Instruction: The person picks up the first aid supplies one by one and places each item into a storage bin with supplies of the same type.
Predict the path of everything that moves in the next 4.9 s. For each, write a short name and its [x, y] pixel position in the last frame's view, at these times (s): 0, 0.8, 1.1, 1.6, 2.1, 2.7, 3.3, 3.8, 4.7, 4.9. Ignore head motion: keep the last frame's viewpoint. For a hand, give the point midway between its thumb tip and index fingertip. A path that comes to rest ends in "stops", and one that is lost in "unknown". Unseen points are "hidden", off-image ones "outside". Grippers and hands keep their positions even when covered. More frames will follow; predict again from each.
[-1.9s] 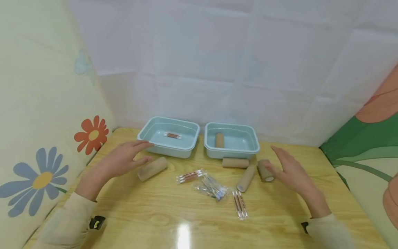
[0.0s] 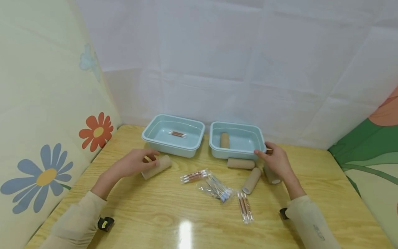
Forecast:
brown cardboard tube: [157, 167] [158, 168] [158, 167] [166, 168] [171, 169] [180, 165] [194, 158] [200, 158] [213, 145] [214, 141]
left hand: [148, 159] [151, 161] [151, 160] [158, 160] [162, 161] [172, 156] [184, 152] [191, 151] [202, 136] [202, 133]

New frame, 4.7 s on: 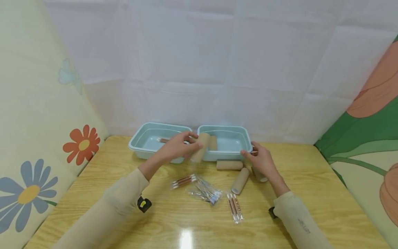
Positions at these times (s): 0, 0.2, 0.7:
brown cardboard tube: [200, 148] [201, 144] [204, 137]
left hand: [188, 140] [189, 137] [190, 130]

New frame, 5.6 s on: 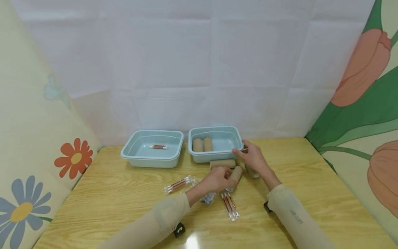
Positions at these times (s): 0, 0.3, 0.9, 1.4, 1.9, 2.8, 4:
brown cardboard tube: [234, 178] [233, 177] [225, 173] [222, 168] [221, 162] [213, 147] [202, 136]
left hand: [221, 177] [219, 176] [212, 171] [208, 166] [207, 160] [199, 146] [189, 135]

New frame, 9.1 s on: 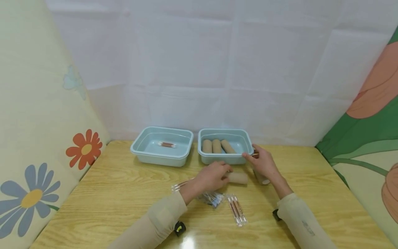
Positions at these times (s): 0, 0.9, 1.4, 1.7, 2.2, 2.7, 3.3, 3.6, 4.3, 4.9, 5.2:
brown cardboard tube: [236, 178] [230, 164] [223, 148] [219, 143] [209, 135] [209, 139] [224, 145] stops
left hand: [217, 173] [211, 160] [206, 148] [202, 141] [195, 137] [193, 139] [196, 140] [196, 140] [192, 139] [192, 144] [191, 145]

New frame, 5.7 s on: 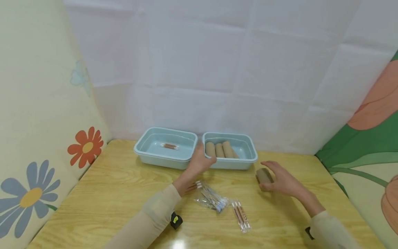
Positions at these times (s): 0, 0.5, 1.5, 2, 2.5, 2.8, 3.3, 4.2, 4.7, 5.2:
brown cardboard tube: [264, 178] [265, 179] [266, 180] [269, 176] [266, 172] [264, 168] [263, 162] [249, 149] [243, 150] [243, 154]
right hand: [247, 172] [250, 176] [250, 176] [252, 174] [250, 169] [248, 166] [247, 160] [233, 148] [230, 150] [237, 151]

